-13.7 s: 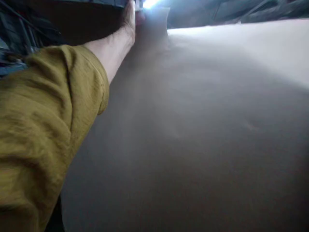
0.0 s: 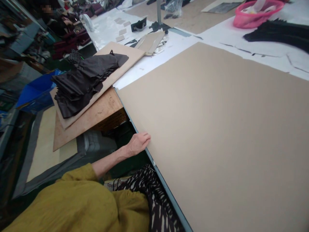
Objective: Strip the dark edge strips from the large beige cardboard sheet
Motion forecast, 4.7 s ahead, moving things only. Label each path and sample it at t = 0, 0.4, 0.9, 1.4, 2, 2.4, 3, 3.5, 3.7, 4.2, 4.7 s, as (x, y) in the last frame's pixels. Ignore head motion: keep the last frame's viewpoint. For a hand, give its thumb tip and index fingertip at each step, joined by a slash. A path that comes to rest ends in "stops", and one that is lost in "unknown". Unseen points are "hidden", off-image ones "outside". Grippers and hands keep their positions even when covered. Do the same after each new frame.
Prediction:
large beige cardboard sheet: (222, 132) (225, 139) (225, 139) (225, 139) (225, 139) (225, 139) (223, 136) (220, 137) (218, 139) (211, 142) (215, 143)
small whitish tape scrap: (154, 163) (154, 163) (154, 163) (154, 163) (154, 163) (154, 163) (154, 163) (159, 168) (162, 171) (164, 174) (165, 174)
left hand: (149, 139)/(150, 141) (151, 167)/(154, 162) (154, 171)/(154, 167) (151, 169)/(151, 170) (140, 165)/(133, 166) (132, 161)/(137, 159) (146, 164)/(150, 161) (153, 175)/(156, 171) (157, 178)/(158, 174) (159, 178)/(159, 177) (159, 176)/(160, 176)

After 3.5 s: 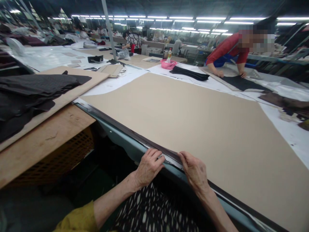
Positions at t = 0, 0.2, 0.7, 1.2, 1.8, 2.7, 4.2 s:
large beige cardboard sheet: (188, 119) (188, 120) (187, 123) (189, 121) (189, 121) (180, 119) (180, 119)
small whitish tape scrap: (165, 159) (169, 159) (172, 162) (172, 162) (165, 161) (161, 161) (158, 155)
left hand: (165, 166)/(165, 159) (169, 165)/(168, 162) (171, 164)/(170, 165) (170, 164)/(170, 164) (164, 169)/(167, 160) (161, 161)/(162, 160) (155, 153)/(153, 160)
right hand: (179, 154)/(178, 156) (179, 154)/(178, 156) (178, 156)/(176, 157) (178, 157)/(176, 157) (176, 160)/(175, 158) (175, 163)/(174, 159) (176, 162)/(175, 160)

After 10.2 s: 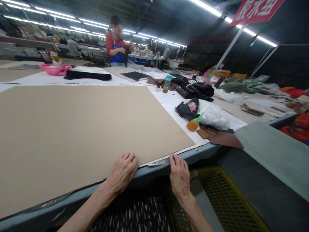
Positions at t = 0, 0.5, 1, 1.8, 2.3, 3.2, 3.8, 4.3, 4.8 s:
long grayish tape strip: (157, 162) (157, 162) (157, 162) (157, 162) (157, 162) (151, 164) (157, 162) (162, 161) (170, 157)
left hand: (137, 164)/(136, 164) (138, 165)/(136, 165) (138, 163)/(137, 163) (135, 156)/(133, 159) (134, 163)/(134, 161) (134, 164)/(133, 149) stops
right hand: (175, 165)/(171, 156) (178, 162)/(173, 155) (181, 158)/(174, 146) (160, 168)/(154, 161) (161, 161)/(154, 153) (149, 165)/(147, 168) (149, 162)/(148, 166) (163, 159)/(163, 163) (178, 155)/(179, 158)

